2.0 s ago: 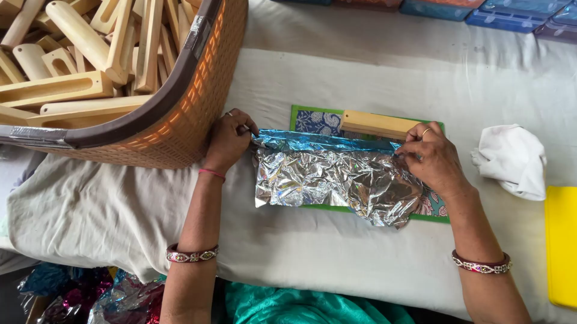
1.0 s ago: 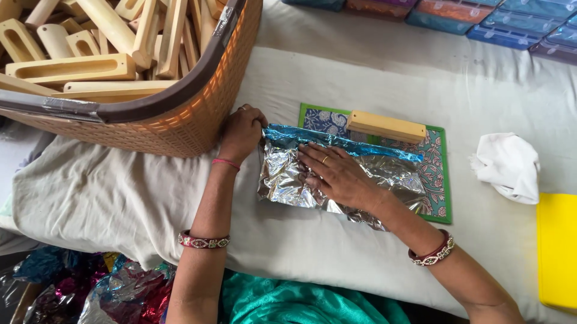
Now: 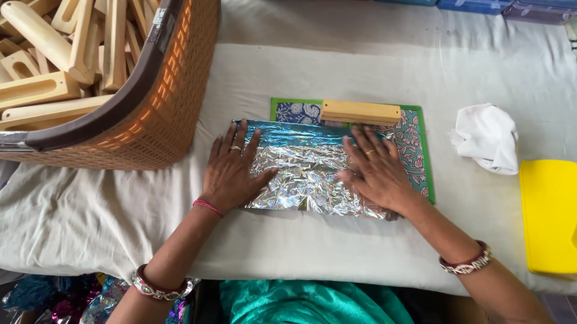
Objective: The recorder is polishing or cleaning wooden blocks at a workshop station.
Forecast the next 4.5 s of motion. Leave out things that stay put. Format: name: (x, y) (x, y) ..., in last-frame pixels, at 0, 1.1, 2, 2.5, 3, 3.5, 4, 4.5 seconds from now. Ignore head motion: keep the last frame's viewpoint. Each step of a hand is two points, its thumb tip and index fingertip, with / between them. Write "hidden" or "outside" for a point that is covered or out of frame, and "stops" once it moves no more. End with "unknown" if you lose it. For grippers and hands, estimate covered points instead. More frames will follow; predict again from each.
blue and silver foil sheet: (308, 168) (314, 171) (319, 174) (320, 173) (324, 170) (325, 173) (324, 175) (327, 181)
right hand: (342, 175)/(347, 137) (317, 171)/(340, 134) (397, 146)/(396, 138) (408, 148)/(404, 146) (416, 134)/(413, 132) (412, 158)/(411, 159) (401, 169)/(396, 144) (411, 183)/(412, 170)

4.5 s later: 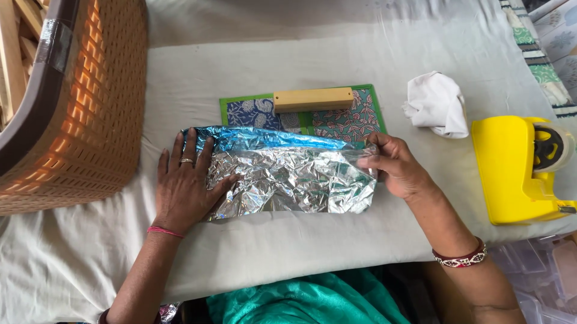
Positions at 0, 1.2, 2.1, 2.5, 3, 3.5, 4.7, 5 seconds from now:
right hand: (365, 161)/(364, 148) (374, 131)/(378, 128) (388, 128)/(379, 123) (208, 189)/(198, 147) (277, 165)/(290, 126) (343, 150)/(365, 118) (385, 123)/(378, 125) (256, 173)/(239, 134)

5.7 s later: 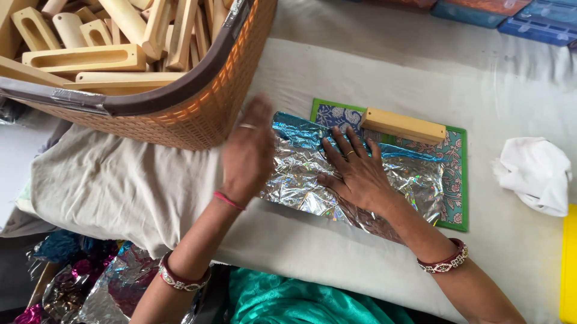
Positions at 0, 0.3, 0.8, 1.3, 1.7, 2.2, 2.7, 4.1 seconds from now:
blue and silver foil sheet: (347, 178) (347, 178) (348, 180) (350, 182) (350, 180) (350, 181) (345, 181) (344, 199)
left hand: (270, 133)/(269, 105) (304, 145)/(304, 117) (289, 141)/(272, 129) (286, 137)/(290, 112) (325, 159)/(324, 128) (324, 161)/(322, 129) (322, 163)/(319, 130) (366, 186)/(364, 154)
right hand: (319, 179)/(326, 140) (321, 179)/(327, 140) (319, 179)/(326, 141) (317, 179)/(325, 141) (332, 181)/(339, 142) (408, 196)/(437, 165) (372, 152)/(374, 134) (386, 201)/(382, 202)

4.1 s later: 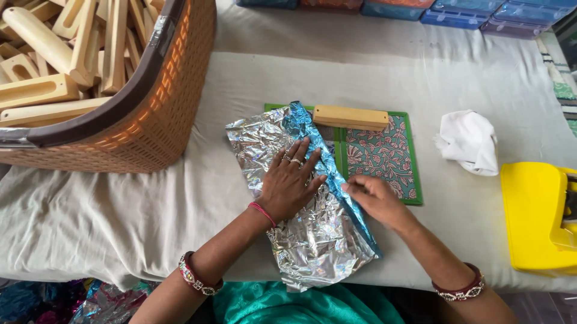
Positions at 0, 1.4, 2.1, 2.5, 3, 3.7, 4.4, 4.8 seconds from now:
blue and silver foil sheet: (305, 193) (301, 190) (301, 190) (304, 189) (317, 185) (316, 174) stops
long wooden block: (351, 117) (315, 112) (421, 109) (429, 115) stops
left hand: (323, 177)/(317, 148) (320, 176)/(315, 146) (319, 173)/(316, 147) (317, 175)/(317, 147) (341, 165)/(340, 137) (347, 165)/(343, 133) (336, 142)/(344, 115) (349, 145)/(344, 116)
right hand: (346, 189)/(343, 190) (314, 128)/(321, 105) (412, 120)/(428, 93) (298, 126)/(312, 100) (343, 109)/(346, 95) (346, 114)/(338, 101) (338, 119)/(344, 98) (344, 119)/(344, 97)

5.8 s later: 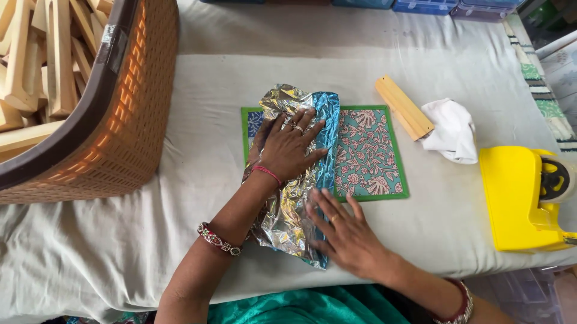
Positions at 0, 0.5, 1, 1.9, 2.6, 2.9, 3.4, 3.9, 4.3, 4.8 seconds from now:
long wooden block: (404, 107) (404, 107) (404, 107) (405, 107) (399, 98) (313, 106) (298, 104) (291, 107) (284, 107) (294, 108)
left hand: (326, 151)/(322, 120) (327, 152)/(321, 121) (326, 152)/(319, 121) (327, 152)/(323, 120) (327, 151)/(322, 120) (325, 153)/(321, 119) (318, 156)/(307, 122) (307, 165)/(302, 133) (255, 104)/(249, 90) (267, 88)/(250, 75)
right hand: (313, 242)/(309, 203) (333, 149)/(326, 127) (327, 128)/(332, 103) (399, 113)/(411, 101) (394, 110)/(408, 91) (320, 122)/(318, 91) (305, 116)/(302, 93) (298, 119)/(295, 95) (306, 120)/(294, 96) (308, 101)/(310, 75)

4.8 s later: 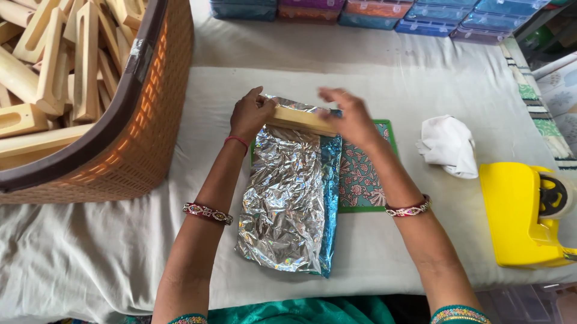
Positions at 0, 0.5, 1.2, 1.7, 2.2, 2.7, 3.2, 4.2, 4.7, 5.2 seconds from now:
blue and silver foil sheet: (291, 187) (291, 187) (292, 187) (293, 189) (291, 189) (290, 190) (290, 196) stops
long wooden block: (302, 121) (303, 120) (304, 119) (304, 121) (306, 121) (306, 123) (304, 129) (302, 139) (305, 139) (309, 139)
left hand: (277, 100)/(261, 88) (279, 101)/(269, 96) (265, 90)/(267, 101) (280, 101)/(271, 110) (282, 100)/(268, 113) (285, 108)/(271, 113) (279, 127)/(274, 117) (298, 128)/(288, 120) (301, 139)/(298, 123) (302, 139)/(300, 121)
right hand: (316, 114)/(318, 89) (339, 118)/(345, 104) (324, 132)/(325, 112) (331, 121)/(334, 105) (334, 125)/(345, 106) (333, 128)/(341, 108) (333, 136)/(336, 124) (330, 149)/(332, 148) (328, 151)/(333, 144) (333, 146)/(333, 126)

